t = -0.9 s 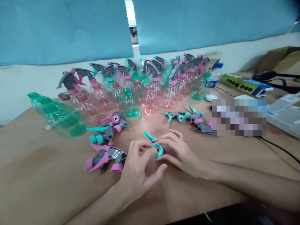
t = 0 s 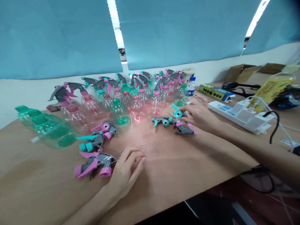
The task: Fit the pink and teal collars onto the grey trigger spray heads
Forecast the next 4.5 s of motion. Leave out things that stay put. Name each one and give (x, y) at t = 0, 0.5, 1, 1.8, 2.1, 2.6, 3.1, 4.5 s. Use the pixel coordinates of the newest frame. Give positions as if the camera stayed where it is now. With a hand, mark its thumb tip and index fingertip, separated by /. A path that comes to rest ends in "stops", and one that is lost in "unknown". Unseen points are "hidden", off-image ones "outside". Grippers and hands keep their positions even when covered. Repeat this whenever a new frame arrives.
grey spray head with teal collar: (180, 114) (178, 117) (177, 120) stops
grey spray head with pink collar: (106, 162) (106, 168) (96, 173) (114, 154) (113, 160) (113, 160) (113, 160) (142, 155)
grey spray head with pink collar: (89, 167) (94, 169) (94, 167) (83, 185) stops
grey spray head with teal collar: (97, 142) (97, 142) (97, 142) (97, 142) (99, 151) (86, 169) (90, 164) (98, 155)
grey spray head with teal collar: (86, 145) (86, 145) (86, 145) (90, 146) (87, 149) (83, 155) (84, 150) (84, 150)
grey spray head with pink collar: (112, 131) (112, 131) (112, 131) (112, 131) (108, 135) (112, 140) (116, 145) (119, 137)
grey spray head with pink collar: (106, 126) (106, 126) (106, 126) (106, 126) (101, 134) (97, 145) (108, 138) (108, 138)
left hand: (141, 159)/(145, 159) (104, 166)/(108, 161) (80, 184)/(83, 169) (77, 156)/(82, 149) (106, 152)/(104, 142) (77, 164)/(79, 152) (90, 178)/(85, 160) (136, 166)/(135, 157)
right hand: (178, 118)/(178, 115) (167, 135)/(164, 129) (110, 200)/(95, 172) (120, 159)/(116, 143) (91, 144)/(93, 136) (80, 161)/(85, 151) (103, 160)/(100, 141) (139, 159)/(141, 156)

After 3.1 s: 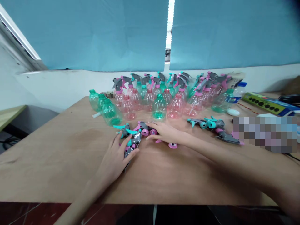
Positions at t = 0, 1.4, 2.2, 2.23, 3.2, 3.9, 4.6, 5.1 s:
grey spray head with pink collar: (172, 144) (189, 143) (194, 135) stops
grey spray head with teal collar: (135, 141) (139, 135) stops
grey spray head with pink collar: (153, 131) (157, 126) stops
left hand: (137, 150)/(132, 136) (183, 151)/(180, 144) (192, 138)/(193, 137) (193, 139)/(194, 137) (190, 145)/(197, 134) (189, 147)/(197, 134) (190, 147)/(197, 136) (191, 146)/(199, 134)
right hand: (147, 139)/(144, 125) (189, 145)/(188, 144) (195, 138)/(192, 131) (195, 138)/(192, 131) (194, 139)/(193, 132) (194, 141)/(190, 131) (195, 142)/(189, 131) (195, 140)/(191, 131)

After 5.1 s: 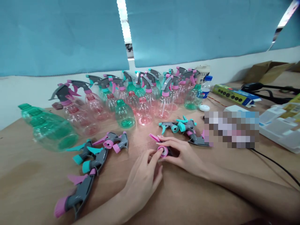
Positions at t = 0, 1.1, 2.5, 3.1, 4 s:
grey spray head with pink collar: (165, 151) (163, 155) (163, 154) (163, 151) (162, 156)
left hand: (158, 167)/(165, 150) (159, 159)/(162, 159) (158, 153)/(156, 158) (152, 151)/(153, 155) (158, 158)/(156, 150)
right hand: (161, 159)/(157, 147) (161, 163)/(157, 153) (160, 163)/(155, 150) (159, 161)/(157, 149) (158, 169)/(155, 154)

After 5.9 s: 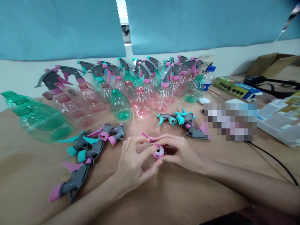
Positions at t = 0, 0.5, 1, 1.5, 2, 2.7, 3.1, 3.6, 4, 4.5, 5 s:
grey spray head with teal collar: (187, 118) (187, 118) (187, 118) (187, 118) (187, 118) (187, 118) (187, 118) (195, 114) (204, 110) (195, 113) (187, 116)
grey spray head with pink collar: (159, 149) (158, 149) (158, 150) (157, 151) (162, 142) (176, 116) (175, 144) (186, 137) (184, 130) (181, 128) (182, 130)
left hand: (157, 158)/(159, 149) (157, 158)/(160, 150) (157, 160)/(160, 155) (156, 160)/(158, 157) (145, 150)/(150, 146) (148, 150)/(150, 148) (149, 152)/(151, 148) (174, 167)/(179, 155) (193, 161)/(192, 138) (171, 166)/(175, 163) (137, 167)/(141, 167)
right hand: (157, 161)/(152, 147) (157, 159)/(152, 147) (156, 161)/(153, 149) (156, 162)/(153, 151) (156, 155)/(160, 142) (173, 121)/(172, 115) (170, 149)/(168, 136) (182, 126)/(181, 118) (201, 116)/(199, 113) (177, 123)/(177, 119) (146, 151)/(145, 151)

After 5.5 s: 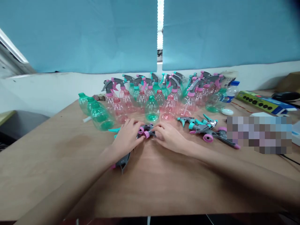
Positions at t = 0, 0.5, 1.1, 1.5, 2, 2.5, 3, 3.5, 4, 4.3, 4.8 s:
grey spray head with pink collar: (150, 133) (152, 135) (160, 139) (171, 134) (184, 139) (184, 143) (182, 142) (180, 144) (182, 142) (183, 139) (182, 139)
left hand: (144, 135)/(144, 128) (138, 132)/(138, 131) (146, 134)/(145, 131) (172, 136)/(172, 133) (183, 146)/(187, 138) (183, 147)/(186, 141) (183, 146)/(186, 143) (182, 148)/(183, 146) (183, 146)/(183, 145) (182, 142)/(182, 142) (183, 141)/(179, 142)
right hand: (155, 138)/(152, 133) (149, 141)/(149, 133) (161, 146)/(155, 134) (171, 140)/(168, 134) (186, 143)/(183, 138) (186, 146)/(182, 141) (184, 146)/(181, 140) (184, 147)/(181, 142) (184, 146)/(182, 140) (185, 144)/(183, 139) (185, 143)/(183, 138)

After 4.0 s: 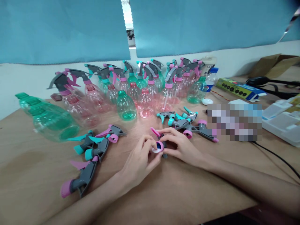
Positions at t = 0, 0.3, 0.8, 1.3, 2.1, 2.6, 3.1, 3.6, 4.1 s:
left hand: (158, 153)/(158, 153) (157, 149)/(158, 149) (158, 147)/(155, 148) (150, 140)/(151, 141) (152, 145)/(157, 146) (158, 147)/(154, 156) (155, 148)/(151, 153) (162, 160)/(162, 151) (164, 162)/(164, 153)

